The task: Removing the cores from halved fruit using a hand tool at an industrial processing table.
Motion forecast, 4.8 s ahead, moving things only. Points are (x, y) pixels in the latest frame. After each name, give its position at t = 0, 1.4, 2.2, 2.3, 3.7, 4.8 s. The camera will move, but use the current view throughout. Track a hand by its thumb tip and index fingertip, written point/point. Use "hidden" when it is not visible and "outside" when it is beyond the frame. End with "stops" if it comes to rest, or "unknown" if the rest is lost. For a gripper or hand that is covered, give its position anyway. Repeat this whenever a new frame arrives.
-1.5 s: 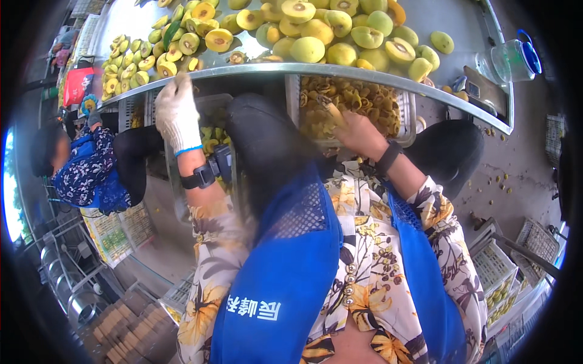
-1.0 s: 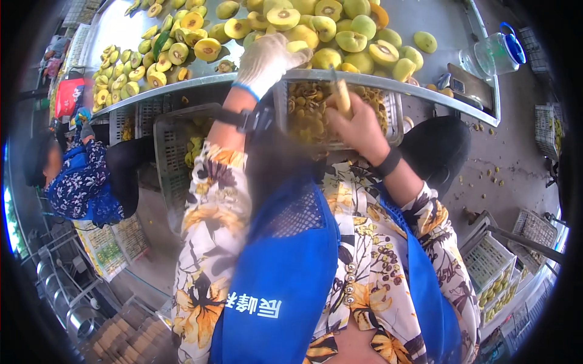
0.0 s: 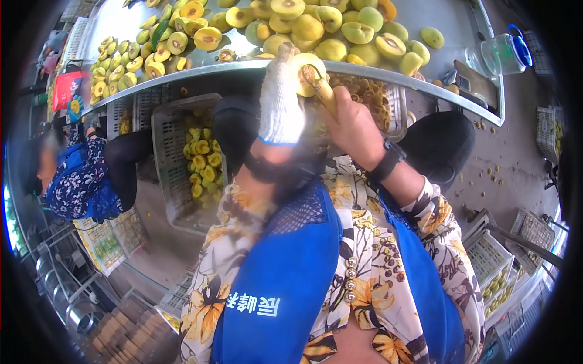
wooden-handled coring tool: (322, 89) (324, 130) (342, 48) (339, 49) (327, 95) (316, 109)
yellow peach half: hidden hidden (312, 68) (308, 70) (320, 82) (316, 87)
left hand: (302, 69)/(304, 60) (192, 80)/(183, 82) (302, 55)/(303, 40) (286, 45)/(298, 45) (314, 73)/(311, 57) (313, 55)/(323, 66)
right hand: (325, 112)/(334, 99) (327, 148)/(318, 127) (328, 63)/(322, 58) (325, 66)/(318, 62) (322, 116)/(337, 108) (314, 133)/(312, 123)

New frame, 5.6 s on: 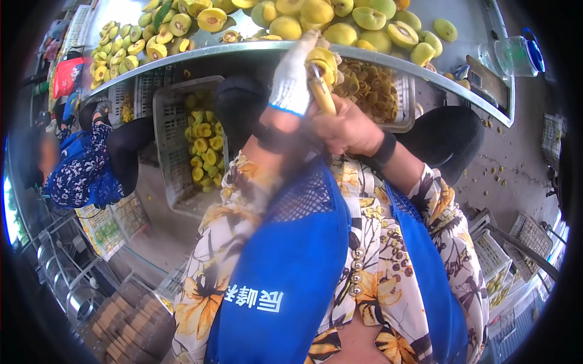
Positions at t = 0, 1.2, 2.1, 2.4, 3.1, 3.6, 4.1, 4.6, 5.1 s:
wooden-handled coring tool: (321, 91) (359, 76) (378, 74) (350, 87) (337, 105) (344, 108) (339, 102) (326, 66) (327, 89)
yellow peach half: hidden outside (345, 61) (344, 70) (339, 85) hidden hidden hidden hidden
yellow peach half: (285, 28) (285, 28) (285, 28) (285, 28) (285, 28) (285, 28) (288, 24) (301, 57) (315, 75)
left hand: (308, 30)/(323, 43) (265, 8)/outside (323, 34)/(340, 38) (327, 41)/(341, 43) (336, 48)/(342, 66) (202, 61)/(198, 65) (303, 28)/(284, 16) (268, 26)/(300, 31) (314, 34)/(338, 57)
right hand: (316, 125)/(313, 121) (350, 91)/(356, 84) (364, 89)/(379, 81) (349, 110)/(359, 104) (332, 127)/(331, 126) (343, 122)/(344, 110) (336, 118)/(342, 102) (324, 90)/(340, 83) (331, 111)/(336, 101)

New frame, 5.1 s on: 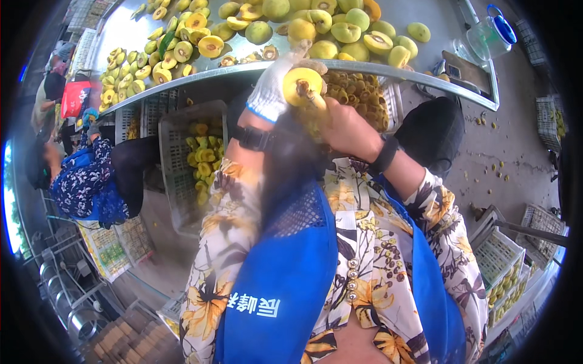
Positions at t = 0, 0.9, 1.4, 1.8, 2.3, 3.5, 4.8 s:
wooden-handled coring tool: (315, 100) (309, 101) (311, 94) (304, 100) (307, 106) (295, 104) (334, 110)
yellow peach half: (302, 86) (304, 85) (304, 75) (303, 81) (308, 87) (205, 107) hidden
orange-yellow peach half: (210, 45) (210, 45) (210, 45) (210, 45) (210, 45) (210, 45) (305, 116)
left hand: (298, 49)/(321, 68) (290, 51)/(306, 65) (290, 48)/(302, 61) (291, 53)/(301, 61) (306, 54)/(317, 70) (193, 100)/(205, 96) (300, 89)/(308, 95)
right hand: (320, 119)/(324, 111) (304, 121)/(304, 113) (305, 120)/(301, 111) (306, 119)/(304, 109) (306, 124)/(306, 117) (292, 126)/(289, 117) (332, 134)/(329, 134)

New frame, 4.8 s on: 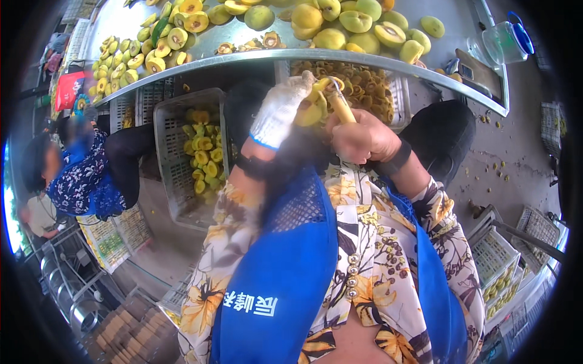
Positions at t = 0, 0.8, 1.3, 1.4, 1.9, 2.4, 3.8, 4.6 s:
wooden-handled coring tool: (341, 105) (339, 79) (333, 93) (331, 95) (331, 107) (335, 108) (323, 108) (311, 74)
orange-yellow peach half: (310, 109) (314, 91) (325, 85) (324, 86) (330, 91) (331, 89) hidden hidden
green-skinned peach half: (259, 17) (259, 17) (259, 17) (259, 17) (259, 17) (259, 17) (259, 17) (289, 59)
left hand: (305, 80)/(313, 86) (289, 67)/(316, 71) (304, 60)/(319, 62) (308, 62)/(316, 62) (342, 76)/(339, 72) (319, 52)/(330, 68) (222, 34)/(212, 25) (262, 33)/(292, 37)
right hand: (338, 130)/(334, 130) (329, 90)/(341, 76) (332, 116)/(344, 103) (332, 118)/(342, 107) (332, 127)/(337, 123) (324, 133)/(325, 129) (320, 126)/(329, 123) (310, 100)/(323, 85)

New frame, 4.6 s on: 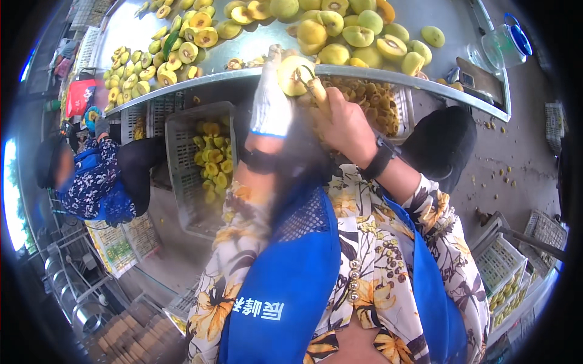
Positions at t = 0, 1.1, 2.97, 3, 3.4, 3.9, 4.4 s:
wooden-handled coring tool: (316, 89) (348, 74) (318, 116) (318, 115) (319, 119) (319, 116) (318, 121)
green-skinned peach half: (295, 76) (322, 90) (316, 100) (316, 98) (319, 104) stops
left hand: (269, 51)/(298, 54) (301, 63)/(313, 54) (314, 73)/(322, 79) (311, 73)/(321, 79) (319, 76)/(327, 86) (317, 76)/(322, 82) (317, 78)/(321, 88)
right hand: (316, 114)/(328, 100) (324, 92)/(334, 76) (322, 138)/(325, 130) (322, 138)/(326, 128) (321, 139)/(324, 128) (326, 139)/(329, 130) (320, 140)/(322, 131)

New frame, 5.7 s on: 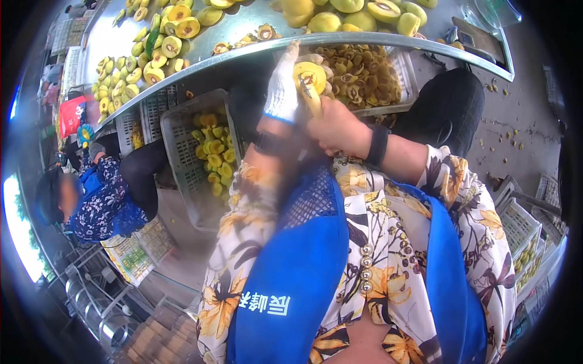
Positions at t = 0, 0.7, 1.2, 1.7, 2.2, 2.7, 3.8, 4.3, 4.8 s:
wooden-handled coring tool: (312, 98) (321, 103) (316, 94) (322, 79) (338, 77) (352, 75) (356, 70) (343, 63) (327, 87)
green-skinned peach half: (309, 78) (315, 83) (311, 71) (202, 121) hidden hidden hidden hidden hidden
yellow peach half: hidden hidden hidden hidden hidden outside (324, 84) (317, 73) (317, 74)
left hand: (290, 44)/(318, 62) (300, 51)/(317, 54) (287, 45)/(305, 48) (187, 98)/(187, 96) (314, 78)/(315, 73) (319, 1)/outside (298, 51)/(330, 60) (286, 48)/(315, 55) (291, 38)/(316, 54)
right hand: (308, 123)/(311, 120) (314, 124)/(317, 116) (312, 115)/(314, 110) (321, 110)/(315, 102) (331, 116)/(328, 111) (346, 93)/(344, 90) (346, 85)/(352, 71) (331, 81)/(344, 66) (331, 111)/(339, 101)

